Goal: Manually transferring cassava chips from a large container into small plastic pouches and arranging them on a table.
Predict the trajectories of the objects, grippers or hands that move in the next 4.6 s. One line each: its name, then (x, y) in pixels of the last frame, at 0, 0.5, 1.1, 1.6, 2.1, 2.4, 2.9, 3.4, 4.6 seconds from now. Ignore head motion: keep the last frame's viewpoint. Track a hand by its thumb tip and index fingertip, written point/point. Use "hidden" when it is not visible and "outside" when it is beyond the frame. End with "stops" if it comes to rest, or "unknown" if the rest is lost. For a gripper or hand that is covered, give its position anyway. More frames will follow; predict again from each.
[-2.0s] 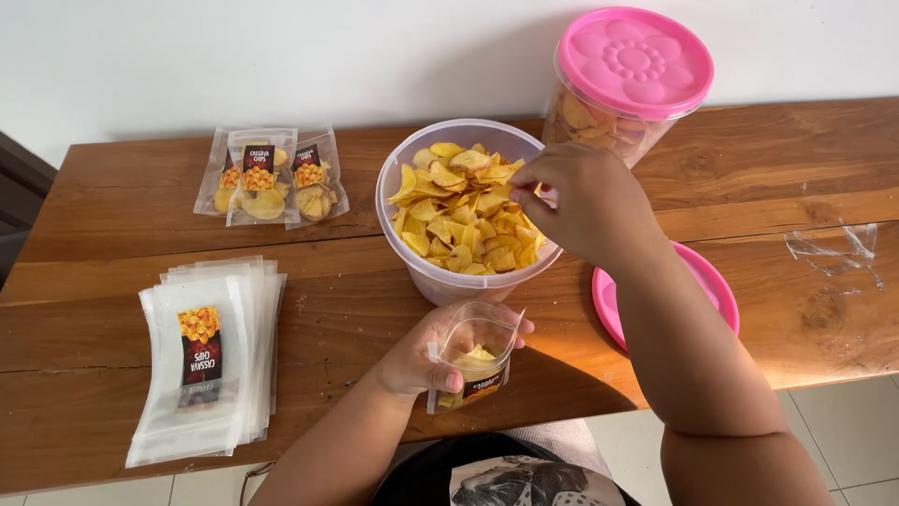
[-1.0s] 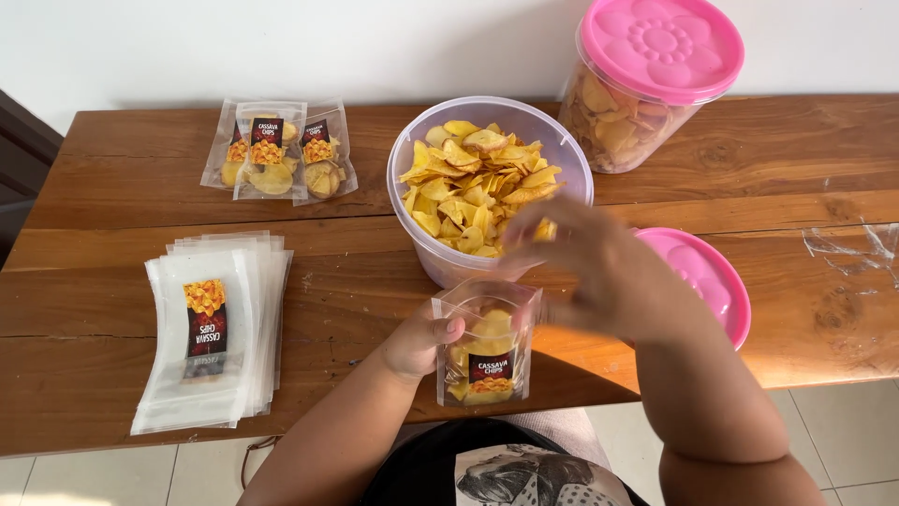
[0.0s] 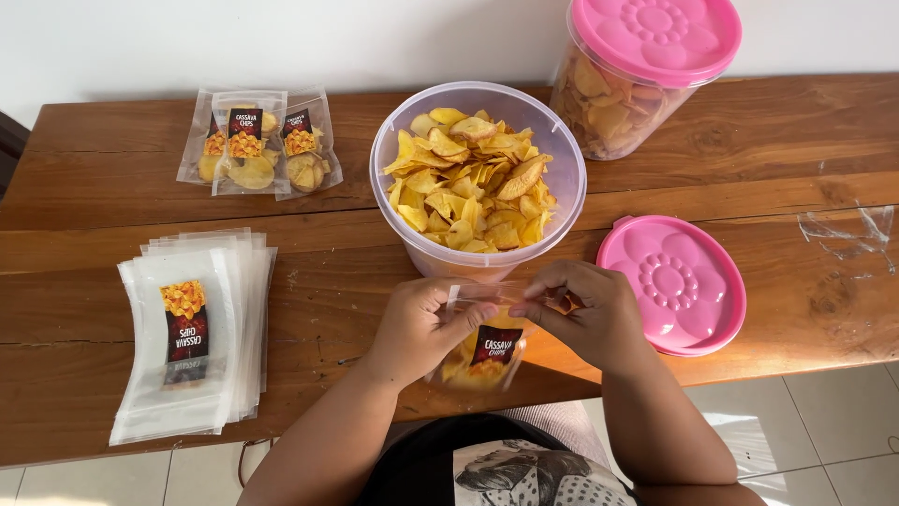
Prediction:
clear cassava chips pouch: (486, 340) (491, 353) (485, 334) (492, 341) (480, 360) (378, 344) (258, 142) (287, 132) (293, 144)
left hand: (499, 305)/(497, 297) (512, 303)/(514, 297) (482, 288)/(475, 292) (482, 280)/(485, 290) (476, 384)/(455, 354) (385, 371)/(363, 373) (259, 190)/(230, 150) (268, 155)/(257, 152) (191, 361)/(158, 348)
right hand: (513, 303)/(526, 295) (507, 313)/(511, 306) (521, 304)/(530, 295) (521, 286)/(526, 294) (521, 320)/(525, 331) (415, 392)/(434, 369) (304, 199)/(329, 174) (308, 181)/(331, 149) (217, 295)/(220, 296)

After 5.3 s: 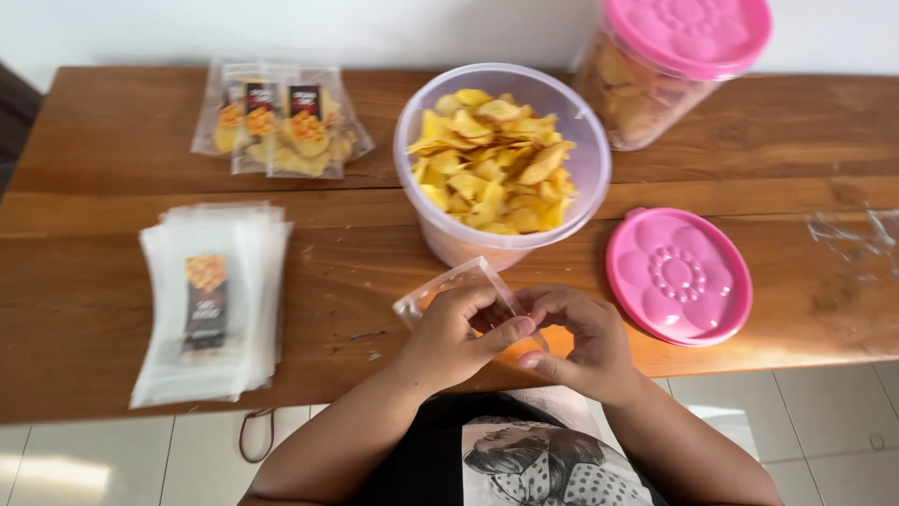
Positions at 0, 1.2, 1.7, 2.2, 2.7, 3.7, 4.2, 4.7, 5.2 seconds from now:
clear cassava chips pouch: (464, 302) (510, 307) (507, 309) (485, 309) (509, 312) (501, 326) (499, 308) (518, 302) (525, 338)
left hand: (535, 322)/(517, 324) (503, 350)/(500, 320) (503, 350)/(497, 314) (489, 340)/(484, 334) (520, 359)/(487, 370) (503, 336)/(498, 287) (506, 325)/(504, 268) (446, 327)/(455, 294) (547, 395)/(571, 298)
right hand: (515, 357)/(531, 322) (491, 366)/(490, 318) (490, 374)/(489, 314) (491, 357)/(486, 323) (508, 364)/(527, 371) (540, 307)/(584, 330) (531, 320)/(503, 300) (567, 296)/(538, 291) (552, 383)/(517, 370)

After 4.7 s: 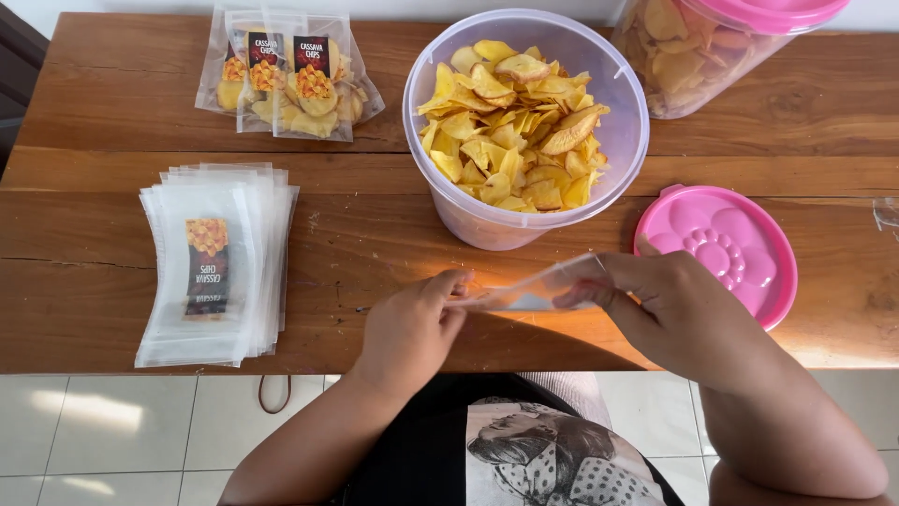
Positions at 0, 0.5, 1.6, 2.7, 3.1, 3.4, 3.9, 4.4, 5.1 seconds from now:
clear cassava chips pouch: (531, 291) (535, 335) (522, 275) (500, 286) (495, 297) (493, 300) (492, 302) (495, 301) (516, 287)
handful of yellow chips: hidden hidden hidden (566, 133) (532, 237) (536, 252) (506, 288) (501, 297) (509, 291)
left hand: (453, 309)/(465, 275) (555, 400)/(591, 294) (557, 338)/(556, 242) (519, 335)/(556, 252) (497, 338)/(555, 259) (496, 346)/(559, 257) (502, 347)/(565, 274) (496, 352)/(553, 300) (521, 361)/(568, 266)
right hand: (587, 290)/(555, 282) (562, 384)/(524, 367) (496, 193)/(504, 112) (560, 149)/(536, 99) (555, 237)/(535, 198) (538, 273)/(506, 236) (528, 264)/(512, 279) (533, 286)/(498, 294) (488, 168)/(491, 120)

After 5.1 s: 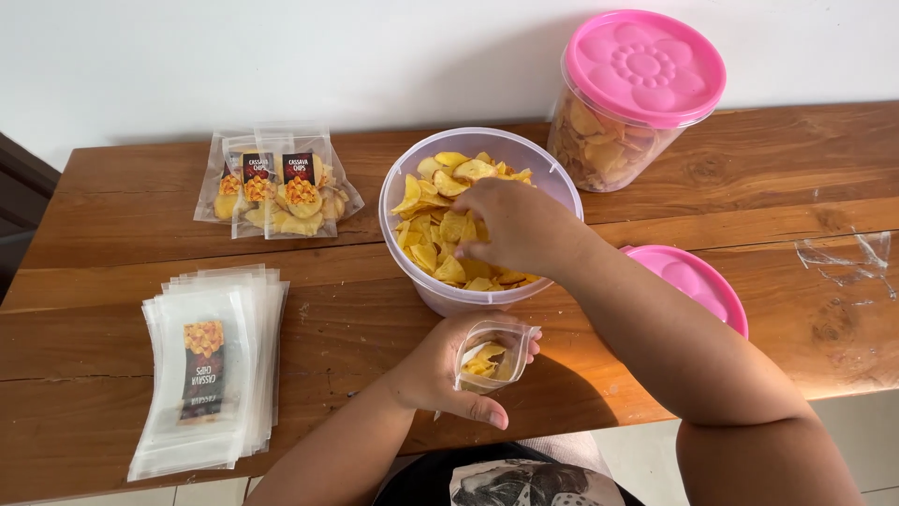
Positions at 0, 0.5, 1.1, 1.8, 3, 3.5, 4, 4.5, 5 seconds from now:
clear cassava chips pouch: (490, 357) (488, 358) (473, 360) (468, 367) (476, 358) stops
handful of yellow chips: hidden hidden (502, 225) (485, 318) (474, 355) hidden hidden hidden hidden
left hand: (502, 425)/(533, 333) (493, 428)/(529, 333) (479, 413)/(521, 323) (476, 412)/(524, 331) (487, 413)/(515, 326) (490, 407)/(507, 328) (486, 414)/(514, 335) (485, 413)/(512, 324) (476, 408)/(512, 321)
right hand: (458, 253)/(457, 213) (461, 270)/(461, 236) (493, 238)/(483, 211) (503, 326)/(495, 319) (524, 269)/(484, 277) (486, 233)/(467, 171) (497, 196)/(496, 173) (517, 212)/(508, 189) (511, 225)/(513, 201)

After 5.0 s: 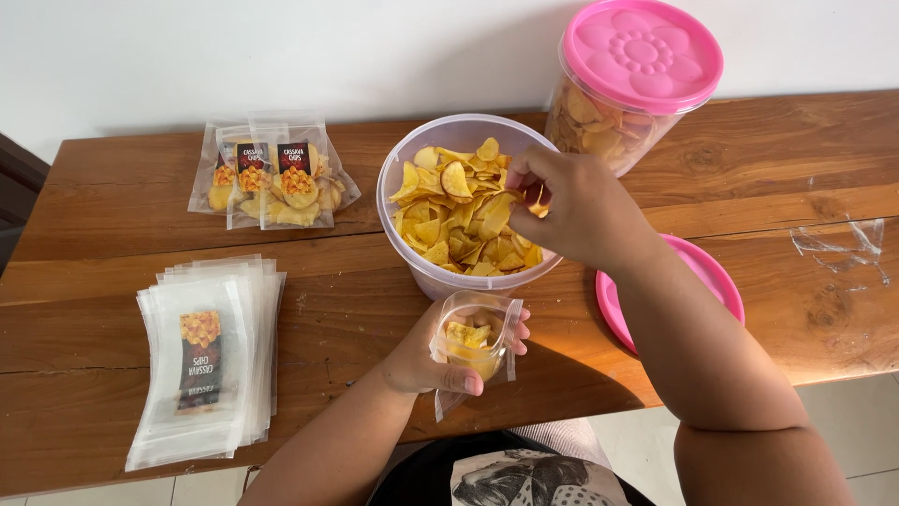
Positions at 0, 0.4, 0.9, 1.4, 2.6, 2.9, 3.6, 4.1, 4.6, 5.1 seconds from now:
clear cassava chips pouch: (475, 344) (475, 348) (478, 346) (484, 344) (484, 347) (480, 349) (471, 367) (476, 344) (475, 360) (471, 365)
pinch of yellow chips: (531, 201) (486, 316) hidden hidden hidden hidden hidden hidden hidden hidden
handful of yellow chips: hidden hidden hidden hidden (490, 211) (505, 186) (468, 323) (492, 221) hidden hidden
left hand: (481, 395)/(515, 309) (494, 399)/(522, 321) (489, 389)/(523, 322) (495, 391)/(529, 306) (491, 398)/(531, 311) (479, 387)/(528, 302) (478, 385)/(522, 301) (468, 411)/(522, 313) (457, 394)/(517, 337) (451, 400)/(525, 344)
right hand: (513, 212)/(515, 188) (509, 318)/(503, 293) (511, 304)/(505, 328) (512, 235)/(491, 193) (500, 245)/(480, 190) (508, 214)/(501, 167) (478, 334)/(473, 315) (504, 242)/(507, 204) (493, 388)/(491, 347) (514, 444)/(519, 384)

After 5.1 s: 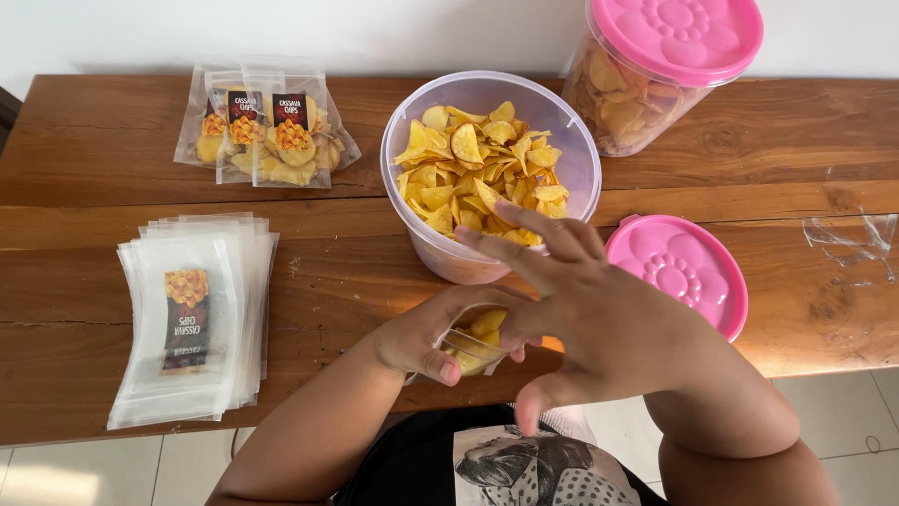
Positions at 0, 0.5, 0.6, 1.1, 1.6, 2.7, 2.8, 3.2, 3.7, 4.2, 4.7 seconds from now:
clear cassava chips pouch: (475, 340) (496, 317) (496, 336) (465, 345) (501, 320) (453, 313) (438, 276) (498, 285) (546, 296) (410, 278) (381, 182)
open plastic tub of chips: (490, 174) (490, 174) (490, 174) (490, 174) (490, 174) (490, 174) (491, 171) (543, 164) (606, 167) (588, 173) (588, 173)
left hand: (453, 376)/(532, 321) (494, 330)/(472, 251) (498, 311)/(480, 247) (466, 270)/(459, 261) (499, 310)/(496, 298) (402, 253)/(416, 276) (383, 236)/(408, 251) (471, 229)/(478, 244) (530, 235)/(530, 258) (360, 249)/(375, 268) (355, 241)/(291, 176)
right hand: (519, 426)/(523, 363) (524, 346)/(531, 333) (551, 303)/(551, 309) (500, 332)/(507, 318) (519, 303)/(523, 291) (551, 262)/(539, 227) (518, 263)/(530, 228) (596, 234)/(605, 232) (623, 267)/(635, 239) (426, 333)/(460, 269) (398, 226)/(416, 212)

